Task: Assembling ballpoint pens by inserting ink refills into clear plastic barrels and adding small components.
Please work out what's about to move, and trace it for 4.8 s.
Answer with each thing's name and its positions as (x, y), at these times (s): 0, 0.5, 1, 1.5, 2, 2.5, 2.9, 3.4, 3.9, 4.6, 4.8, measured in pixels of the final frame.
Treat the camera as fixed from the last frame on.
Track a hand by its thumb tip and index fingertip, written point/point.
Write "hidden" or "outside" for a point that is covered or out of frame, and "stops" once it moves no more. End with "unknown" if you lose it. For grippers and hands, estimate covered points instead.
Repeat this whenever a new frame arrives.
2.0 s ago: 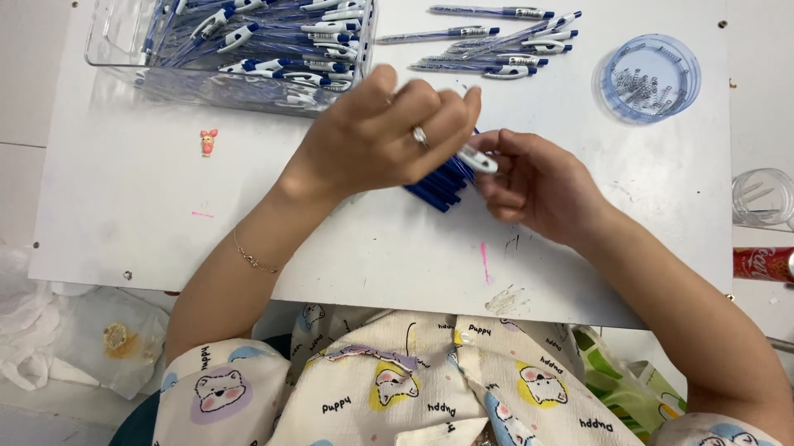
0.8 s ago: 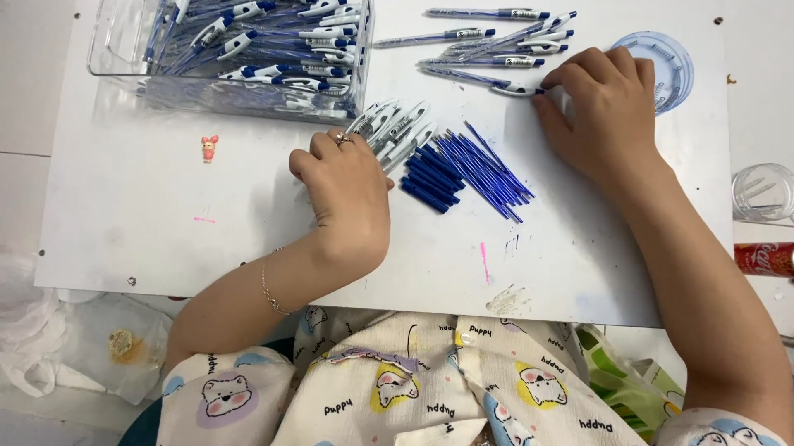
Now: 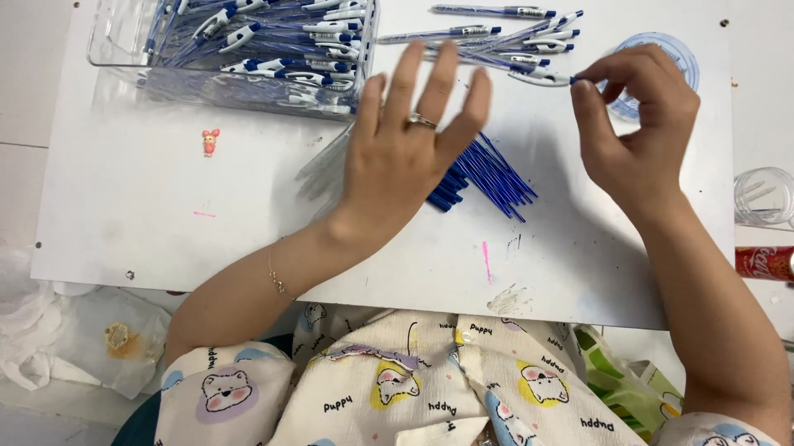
clear pen with white clip: (509, 68) (496, 120) (439, 68) (438, 71) (431, 62) (430, 63) (436, 69) (434, 66) (369, 106) hidden hidden
round blue dish of springs: (651, 76) (651, 76) (651, 76) (651, 76) (651, 76) (651, 76) (651, 76) (655, 70) (651, 69) (627, 82) (629, 84)
dark blue plunger tube: hidden hidden (686, 35) (639, 45) (473, 186) hidden hidden hidden hidden hidden hidden
small metal spring: hidden hidden hidden hidden (583, 145) (591, 131) (596, 123) (605, 109) hidden hidden hidden
left hand: (450, 94)/(474, 74) (475, 104)/(488, 104) (428, 40)/(434, 54) (439, 44)/(435, 58) (430, 34)/(426, 46) (426, 35)/(425, 49) (434, 45)/(433, 56) (397, 56)/(413, 65) (327, 140)/(349, 131) (316, 183)/(349, 170) (321, 181)/(353, 169)
right hand: (583, 81)/(583, 87) (564, 110)/(568, 109) (718, 28)/(719, 24) (668, 42)/(677, 42) (478, 190)/(491, 196) (564, 131)/(570, 123) (608, 132)/(600, 122) (619, 123)/(605, 103) (648, 91)/(640, 66) (598, 92)/(647, 60) (525, 140)/(534, 126)

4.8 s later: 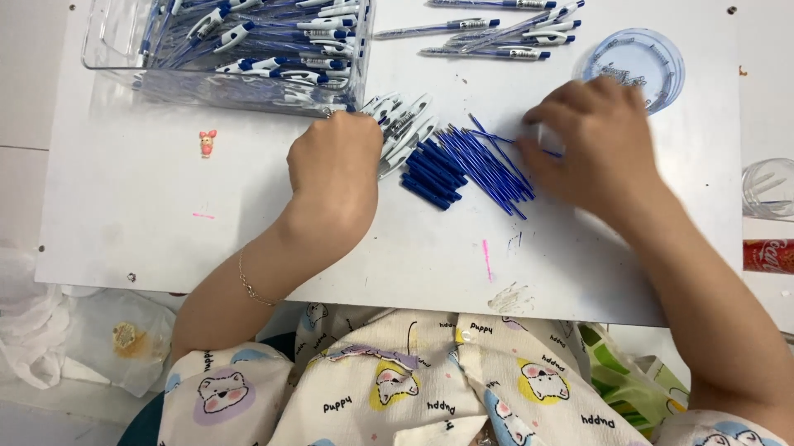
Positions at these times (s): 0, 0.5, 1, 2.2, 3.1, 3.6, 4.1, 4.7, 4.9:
clear pen with white clip: (527, 24) (527, 24) hidden (487, 84) (474, 57) (434, 79) (431, 70) (434, 67) (440, 62)
dark blue plunger tube: hidden hidden hidden hidden (598, 53) (630, 32) (589, 73) (438, 171) hidden
thin blue ink refill: (516, 142) (496, 161) hidden hidden hidden hidden hidden hidden hidden
thin blue ink refill: hidden hidden hidden hidden (521, 55) (485, 106) (545, 149) (545, 149) (535, 146)
left hand: (319, 179)/(350, 166) (352, 144)/(364, 129) (428, 76)/(414, 124) (432, 57)/(411, 77) (416, 42)/(382, 56) (376, 15)/(364, 57) (376, 12)/(356, 52) (387, 18)/(360, 53) (393, 22)/(362, 48)
right hand: (525, 134)/(534, 119) (490, 134)/(498, 136) (528, 36)/(518, 25) (555, 75)/(559, 100) (628, 42)/(648, 51) (651, 43)/(673, 42) (593, 87)/(614, 90) (447, 171)/(455, 171) (497, 138)/(494, 139)

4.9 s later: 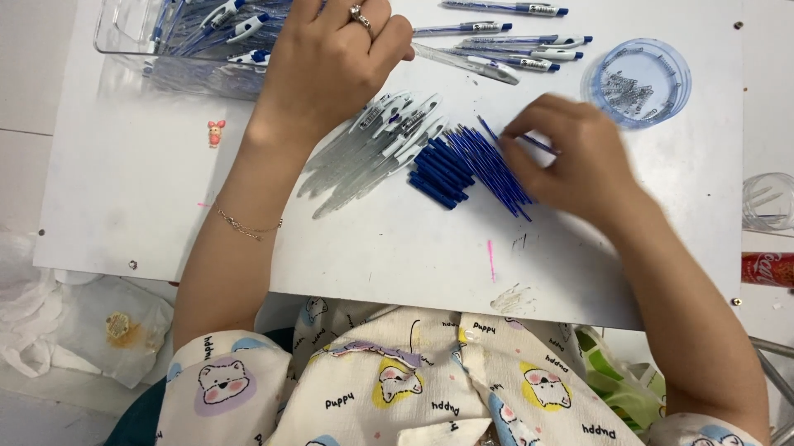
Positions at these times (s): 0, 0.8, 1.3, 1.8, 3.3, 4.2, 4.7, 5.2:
clear pen with white clip: (457, 62) (459, 45) (454, 45) (451, 47) (440, 41) hidden hidden hidden
thin blue ink refill: (546, 149) (536, 128) (510, 148) (506, 152) (509, 162) hidden hidden hidden
left hand: (412, 20)/(380, 45) (419, 80)/(399, 71) (419, 75)/(400, 62) (419, 74)/(398, 66) (409, 64)/(389, 51) (324, 160)/(325, 175) (317, 165)/(324, 154) (468, 127)/(487, 117)
right hand: (508, 140)/(504, 141) (534, 134)/(533, 126) (493, 140)/(490, 147) (501, 123)/(492, 142) (485, 98)/(470, 118) (615, 79)/(610, 77) (621, 66)/(621, 51) (547, 92)/(552, 78)

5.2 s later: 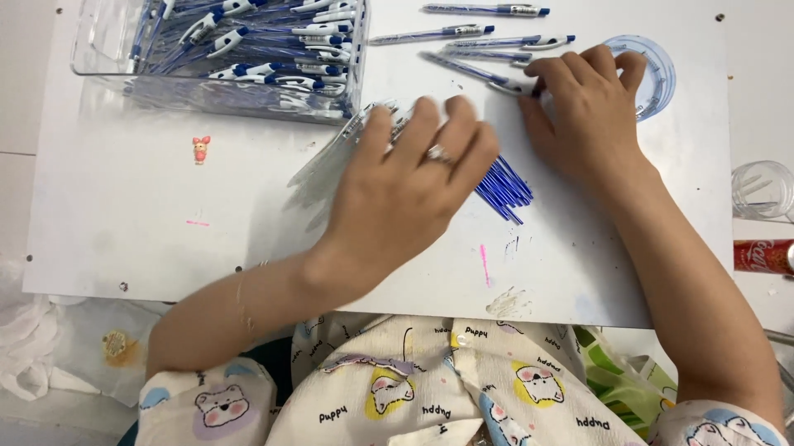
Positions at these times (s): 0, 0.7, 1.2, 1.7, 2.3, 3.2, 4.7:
clear pen with white clip: (481, 74) (484, 123) (488, 137) (426, 81) (413, 90) (411, 86) (413, 83)
dark blue plunger tube: hidden hidden hidden (652, 25) (589, 63) (432, 183) hidden
left hand: (447, 138)/(466, 127) (443, 108)/(442, 112) (459, 132)/(439, 142) (384, 59)/(381, 83) (368, 57)/(385, 91) (369, 49)/(376, 86) (358, 50)/(372, 88)
right hand: (529, 94)/(534, 80) (548, 118)/(548, 124) (556, 124)/(557, 128) (691, 32)/(706, 48) (598, 81)/(621, 96) (445, 184)/(462, 188) (610, 92)/(607, 69)

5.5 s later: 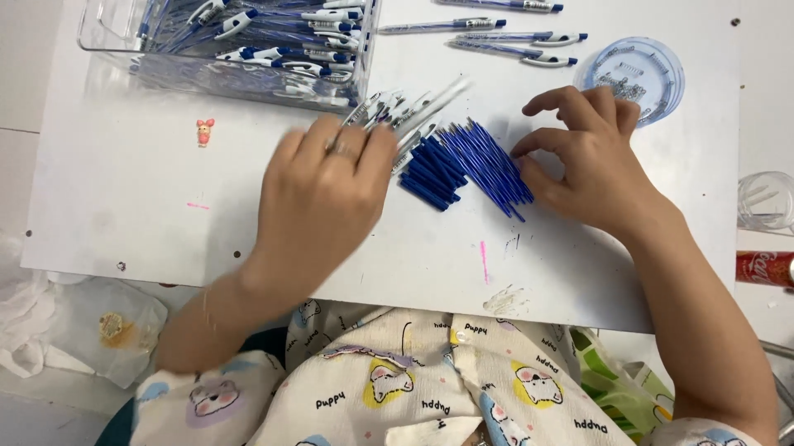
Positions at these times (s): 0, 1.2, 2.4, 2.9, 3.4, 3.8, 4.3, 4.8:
clear pen with white clip: (515, 52) (515, 52) (509, 53) (527, 66) (487, 116) (485, 129) (448, 69) (421, 70)
dark blue plunger tube: hidden hidden hidden hidden hidden hidden (662, 49) (687, 39)
left hand: (384, 128)/(378, 146) (365, 197)/(371, 190) (391, 177)/(412, 156) (407, 75)/(448, 55) (452, 93)/(441, 112) (465, 113)/(450, 129) (416, 54)/(408, 74) (385, 31)/(397, 59)
right hand: (528, 159)/(518, 160) (461, 191)/(463, 139) (547, 97)/(547, 60) (562, 90)/(572, 85) (568, 108)/(559, 115) (563, 119)/(563, 133) (707, 37)/(706, 46) (735, 21)/(733, 22)

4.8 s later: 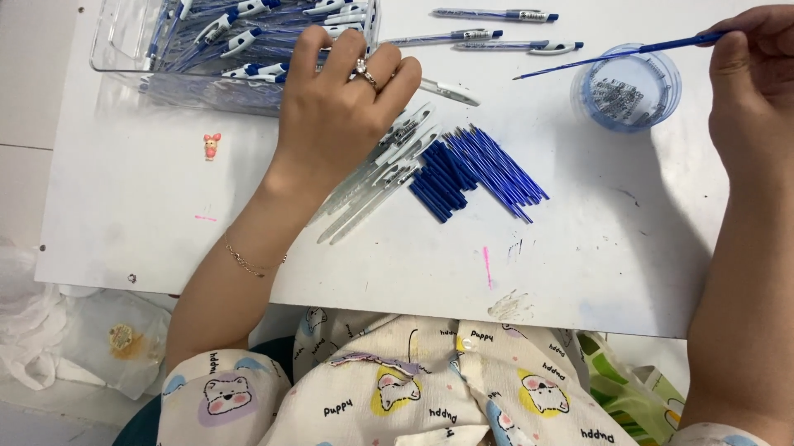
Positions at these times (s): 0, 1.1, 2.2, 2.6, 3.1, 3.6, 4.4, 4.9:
clear pen with white clip: (419, 82) (474, 122) (393, 84) hidden hidden hidden hidden hidden
clear pen with white clip: (520, 46) (520, 46) (520, 46) (520, 46) (520, 46) (520, 46) (513, 77) (477, 128)
dark blue plunger tube: (682, 42) (625, 62) (519, 120) (445, 182) hidden hidden hidden hidden
thin blue ink refill: (573, 64) (515, 163) hidden hidden hidden hidden hidden hidden
left hand: (384, 43)/(396, 70) (443, 111)/(456, 121) (348, 112)/(362, 83) (346, 198)/(346, 192) (343, 196)/(351, 198) (383, 204)/(353, 184) (452, 129)/(451, 100) (401, 96)/(441, 117)
right hand: (729, 24)/(728, 25) (669, 54)/(676, 60) (542, 141)/(550, 153) (461, 183)/(466, 185) (489, 193)/(483, 189) (594, 109)/(595, 83) (561, 94)/(565, 98) (529, 142)/(532, 142)

